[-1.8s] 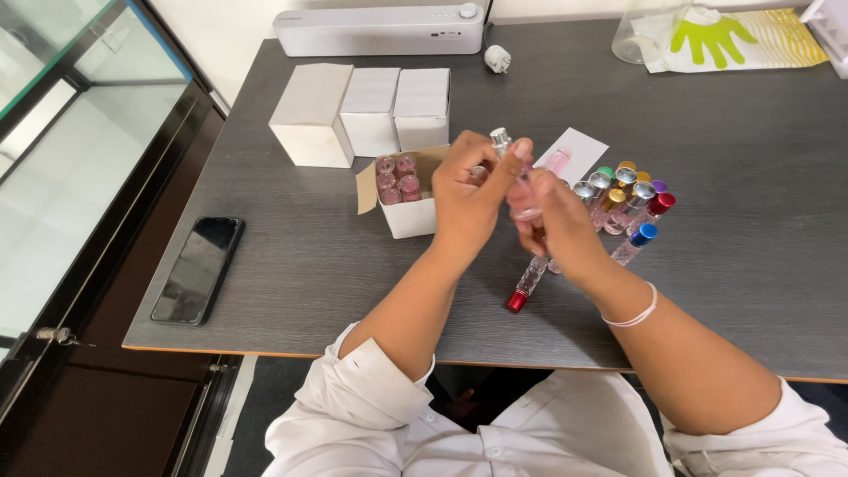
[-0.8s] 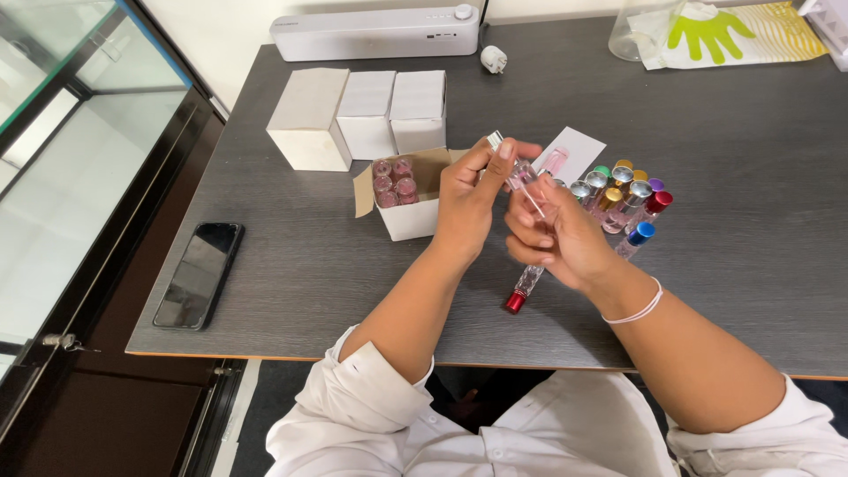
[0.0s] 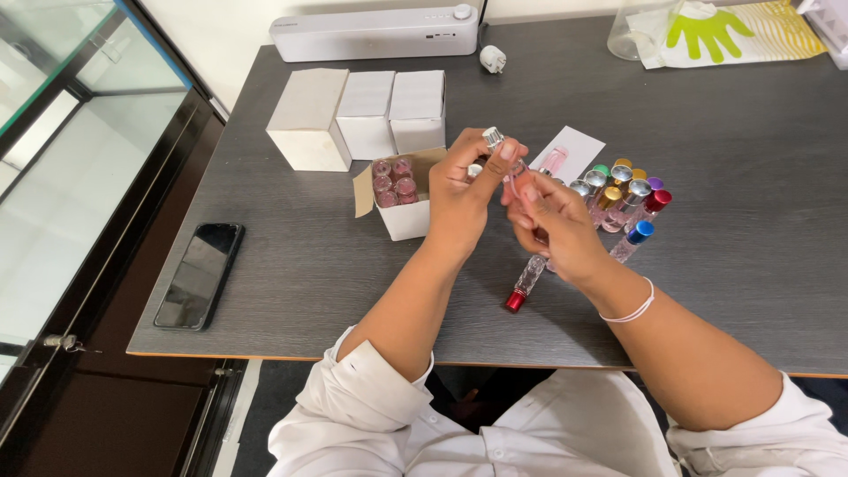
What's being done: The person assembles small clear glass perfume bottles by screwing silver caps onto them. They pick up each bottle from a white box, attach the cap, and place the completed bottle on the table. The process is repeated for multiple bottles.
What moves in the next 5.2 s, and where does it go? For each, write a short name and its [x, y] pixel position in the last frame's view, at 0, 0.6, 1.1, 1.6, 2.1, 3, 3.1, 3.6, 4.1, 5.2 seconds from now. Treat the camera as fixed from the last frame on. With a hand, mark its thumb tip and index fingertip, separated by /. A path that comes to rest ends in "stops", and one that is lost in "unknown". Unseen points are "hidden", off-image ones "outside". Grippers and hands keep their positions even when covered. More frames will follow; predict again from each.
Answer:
left hand: [513, 143]/[521, 157] [506, 148]/[496, 174] [522, 153]/[522, 172] [508, 151]/[493, 179] [514, 148]/[522, 164] [510, 149]/[501, 176] [514, 150]/[507, 177] [514, 156]/[523, 174] [511, 148]/[499, 175] [519, 145]/[512, 172]
right hand: [531, 185]/[503, 186] [506, 197]/[506, 174] [545, 172]/[504, 207] [502, 198]/[509, 169] [533, 189]/[496, 204] [538, 181]/[506, 182] [541, 178]/[501, 185] [552, 165]/[510, 195] [526, 188]/[508, 173] [528, 187]/[514, 218]

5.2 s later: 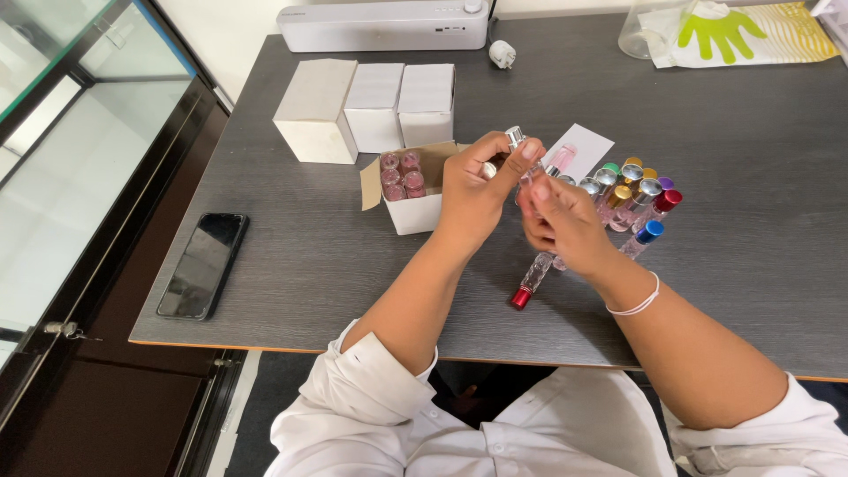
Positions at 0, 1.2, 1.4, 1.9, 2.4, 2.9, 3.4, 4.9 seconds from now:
clear glass perfume bottle with silver sprayer: [533, 176] [534, 181] [545, 184] [528, 181] [549, 187] [524, 175] [544, 178] [525, 178]
left hand: [537, 139]/[528, 166] [533, 134]/[525, 171] [534, 141]/[541, 162] [528, 140]/[507, 170] [546, 142]/[548, 166] [524, 139]/[492, 170] [540, 146]/[522, 175] [519, 138]/[495, 175]
right hand: [541, 183]/[526, 214] [552, 170]/[507, 194] [565, 165]/[534, 206] [517, 198]/[513, 196] [570, 179]/[546, 221] [529, 185]/[519, 174] [565, 162]/[543, 212] [518, 193]/[534, 152]

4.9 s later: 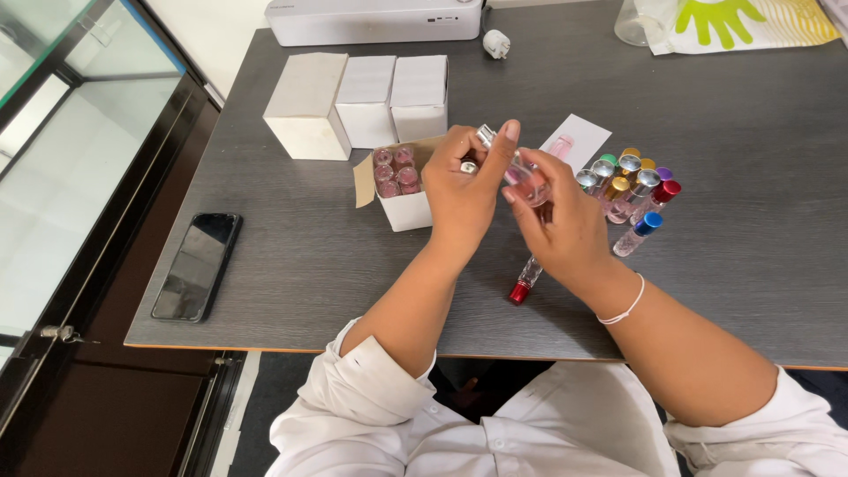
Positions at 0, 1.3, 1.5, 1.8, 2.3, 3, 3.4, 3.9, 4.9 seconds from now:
clear glass perfume bottle with silver sprayer: [519, 172] [518, 176] [518, 188] [520, 190] [515, 170] [520, 180] [521, 198] [509, 185] [535, 190]
silver bottle cap: [468, 167] [476, 171] [478, 171] [481, 175] [473, 160] [482, 168] [486, 176] [488, 177] [492, 180]
left hand: [512, 131]/[488, 170] [521, 139]/[501, 173] [528, 138]/[513, 166] [537, 154]/[532, 169] [516, 128]/[506, 142] [528, 144]/[500, 187] [537, 157]/[506, 195] [502, 144]/[490, 180] [541, 152]/[539, 168]
right hand: [513, 187]/[528, 144] [527, 188]/[513, 194] [536, 185]/[504, 198] [547, 174]/[508, 219] [505, 190]/[514, 164] [523, 197]/[516, 206] [543, 189]/[527, 236] [498, 212]/[516, 187] [560, 188]/[547, 236]

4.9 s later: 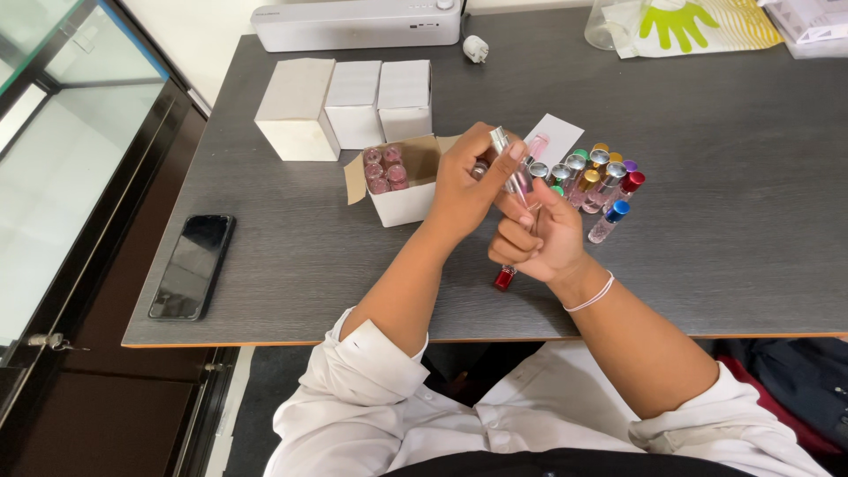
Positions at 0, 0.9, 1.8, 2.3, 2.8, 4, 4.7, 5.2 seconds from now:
left hand: [520, 144]/[519, 159] [517, 150]/[510, 170] [492, 153]/[529, 144] [488, 154]/[523, 149] [480, 155]/[518, 145] [516, 153]/[521, 147] [522, 155]/[500, 155] [533, 171]/[521, 166]
right hand: [539, 177]/[528, 220] [529, 178]/[500, 216] [536, 172]/[504, 208] [534, 175]/[502, 210] [528, 181]/[497, 215] [532, 175]/[497, 182] [518, 180]/[504, 167] [533, 176]/[501, 202]

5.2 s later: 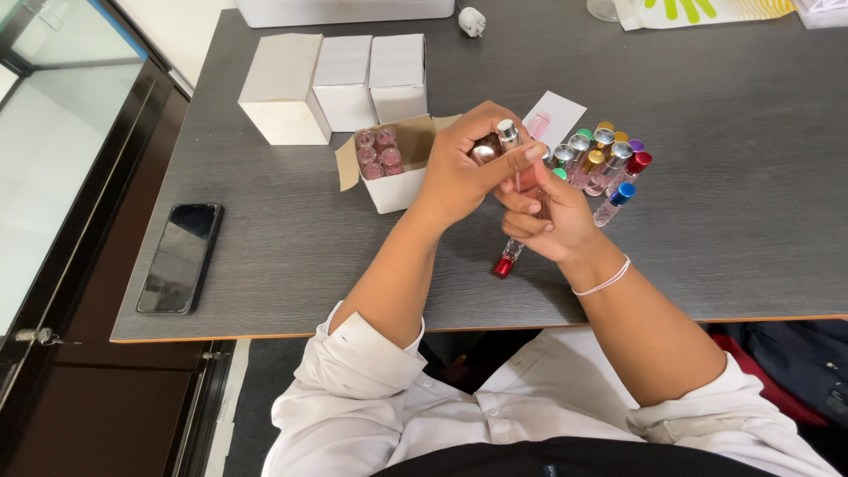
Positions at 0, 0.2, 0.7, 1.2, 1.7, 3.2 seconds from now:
clear glass perfume bottle with silver sprayer: [521, 170] [536, 157] [532, 155] [511, 166] [499, 183] hidden
silver bottle cap: [484, 152] [481, 135] [459, 140] [441, 144] [439, 151] [482, 192]
left hand: [543, 151]/[530, 146] [500, 131]/[529, 90] [494, 106]/[491, 129] [390, 80]/[430, 144] [390, 72]/[421, 151] [511, 122]/[572, 151]
right hand: [539, 156]/[506, 184] [550, 146]/[517, 175] [549, 143]/[518, 173] [524, 152]/[494, 189] [508, 165]/[484, 207] [505, 186]/[489, 212]

